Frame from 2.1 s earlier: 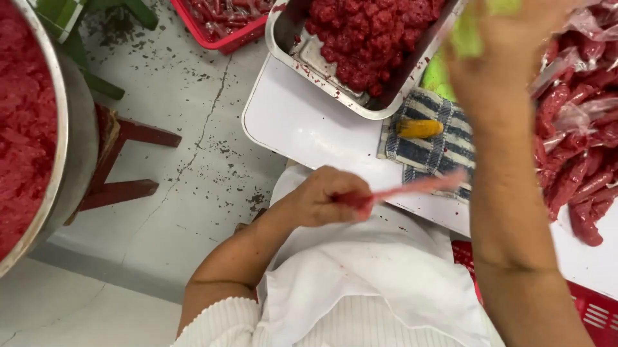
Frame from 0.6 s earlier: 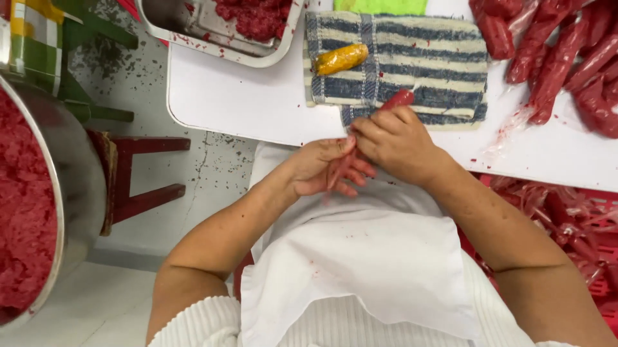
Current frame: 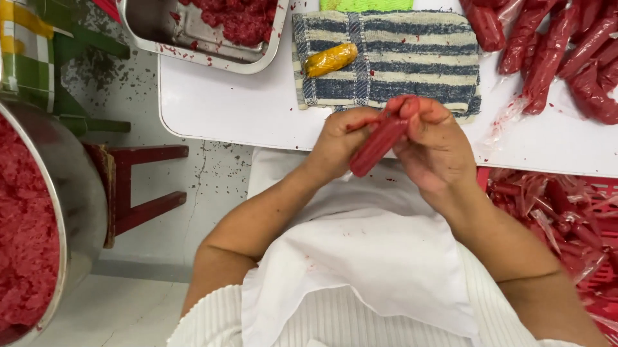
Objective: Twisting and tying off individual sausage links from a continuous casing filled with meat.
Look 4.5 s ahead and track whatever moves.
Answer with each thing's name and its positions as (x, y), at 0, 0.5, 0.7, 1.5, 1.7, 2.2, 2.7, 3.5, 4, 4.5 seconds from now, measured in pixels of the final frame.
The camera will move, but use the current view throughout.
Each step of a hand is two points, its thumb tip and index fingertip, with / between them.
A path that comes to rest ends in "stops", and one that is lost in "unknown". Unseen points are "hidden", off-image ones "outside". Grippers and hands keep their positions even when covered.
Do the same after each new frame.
red sausage in clear casing: (379, 145) (385, 68) (380, 90) (398, 99) (396, 109) (409, 143) hidden hidden hidden hidden
red sausage in clear casing: (546, 63) (546, 63) (546, 63) (546, 63) (546, 63) (546, 63) (551, 52) (408, 119) (366, 133) (331, 145)
left hand: (378, 127)/(388, 122) (392, 99)/(389, 116) (386, 122)/(380, 138) (394, 140)/(386, 110) (379, 120)/(361, 70) (408, 127)/(398, 129) (456, 120)/(476, 110) (409, 130)/(400, 129) (384, 143)/(375, 138) (348, 153)/(324, 155)
right hand: (410, 121)/(408, 114) (391, 88)/(396, 84) (398, 114)/(391, 122) (388, 101)/(393, 90) (379, 107)/(418, 72) (399, 149)/(394, 148) (523, 94)/(505, 86) (468, 119)/(459, 98) (401, 111)/(402, 127) (367, 109)/(389, 117)

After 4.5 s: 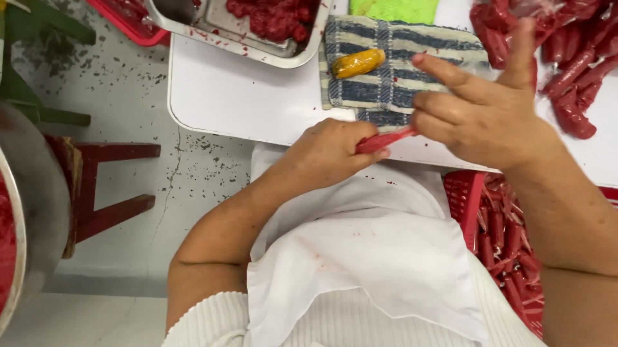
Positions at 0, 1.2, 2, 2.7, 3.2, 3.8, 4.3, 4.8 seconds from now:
red sausage in clear casing: (372, 145) (406, 108) (430, 106) (423, 77) (432, 113) (450, 88) (455, 89) (492, 179)
left hand: (386, 153)/(359, 155) (431, 116)/(446, 65) (392, 141)/(392, 154) (448, 106)/(446, 120) (433, 119)/(425, 130) (427, 128)/(422, 89) (456, 86)/(456, 80) (413, 62)/(416, 66)
right hand: (416, 112)/(430, 121) (402, 111)/(389, 109) (398, 141)/(393, 135) (452, 85)/(456, 84) (449, 105)/(434, 120) (446, 89)/(452, 85) (422, 87)/(455, 68) (482, 177)/(460, 169)

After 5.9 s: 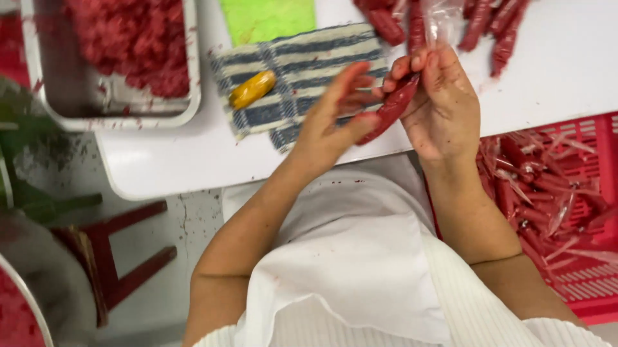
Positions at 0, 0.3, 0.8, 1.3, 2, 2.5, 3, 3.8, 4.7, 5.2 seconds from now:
red sausage in clear casing: (390, 109) (364, 129) (334, 131) (326, 136) (320, 115) (331, 122) (320, 100) (320, 157) (298, 149) (269, 161)
left hand: (375, 119)/(364, 66) (373, 149)/(366, 104) (302, 79)/(330, 89) (242, 60)/(244, 80) (333, 119)/(338, 92) (309, 86)/(319, 84) (156, 121)/(190, 72) (220, 128)/(238, 89) (302, 154)/(292, 166) (288, 174)/(276, 144)
right hand: (430, 57)/(417, 68) (412, 62)/(403, 80) (340, 128)/(339, 141) (334, 104)/(332, 119) (333, 107)/(308, 99) (349, 112)/(349, 125) (293, 125)/(298, 118) (330, 121)/(325, 120) (307, 127)/(317, 129) (263, 146)/(268, 146)

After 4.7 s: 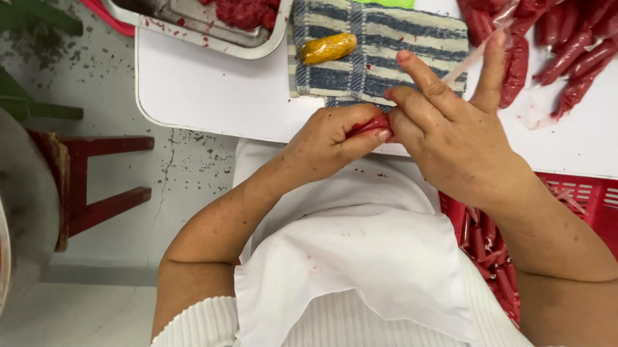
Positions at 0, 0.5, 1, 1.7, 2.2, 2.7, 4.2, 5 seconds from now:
red sausage in clear casing: (367, 127) (323, 129) (244, 167) (364, 101) (415, 100) (403, 108) (410, 106) (409, 106)
left hand: (383, 133)/(366, 142) (350, 149)/(346, 114) (260, 183)/(253, 178) (340, 136)/(327, 55) (434, 95)/(431, 99) (351, 132)/(360, 148) (414, 136)/(404, 105) (409, 118)/(401, 104)
right hand: (394, 107)/(399, 112) (340, 112)/(338, 114) unknown

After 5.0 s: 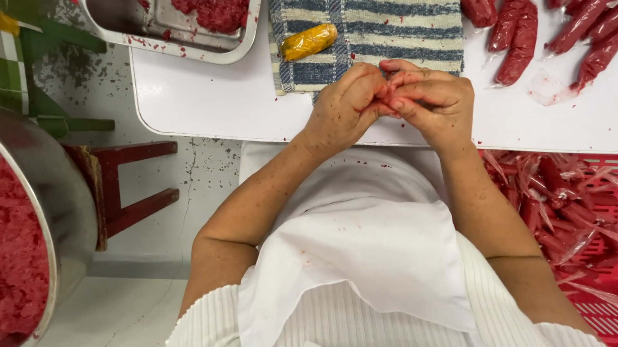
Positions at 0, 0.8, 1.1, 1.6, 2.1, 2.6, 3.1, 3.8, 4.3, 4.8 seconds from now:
red sausage in clear casing: (394, 94) (385, 99) (385, 90) (492, 197) hidden hidden hidden hidden hidden hidden
red sausage in clear casing: (506, 24) (506, 24) (506, 24) (506, 24) (519, 4) (477, 89) (400, 100) (345, 131) (277, 144) (227, 152)
left hand: (393, 107)/(386, 93) (397, 105)/(399, 100) (390, 100)/(396, 85) (397, 72)/(400, 75) (404, 116)/(405, 112) (431, 81)/(438, 42) (403, 112)/(384, 115) (351, 140)/(329, 145) (290, 154)/(260, 162) (234, 165)/(232, 171)
right hand: (391, 103)/(390, 98) (379, 94)/(366, 88) (381, 89)/(368, 84) (482, 193)/(473, 199) outside outside/(586, 27) (448, 100)/(452, 53) (371, 92)/(386, 110) (334, 94)/(344, 80) unknown

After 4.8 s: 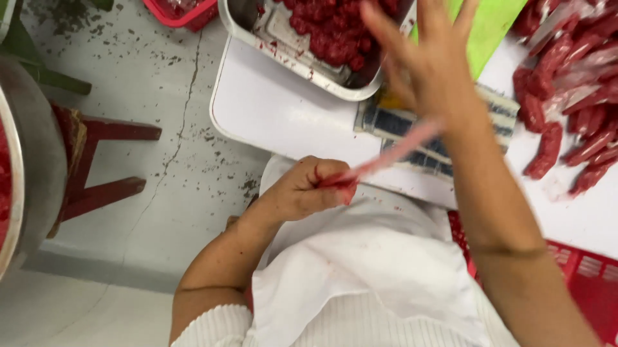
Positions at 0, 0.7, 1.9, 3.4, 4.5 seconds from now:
red sausage in clear casing: (333, 181) (469, 169) (484, 184) (467, 156) (487, 147)
left hand: (354, 199)/(338, 202) (520, 129)/(521, 128) (493, 175)/(492, 174) (471, 185)/(463, 197) (418, 128)/(425, 110)

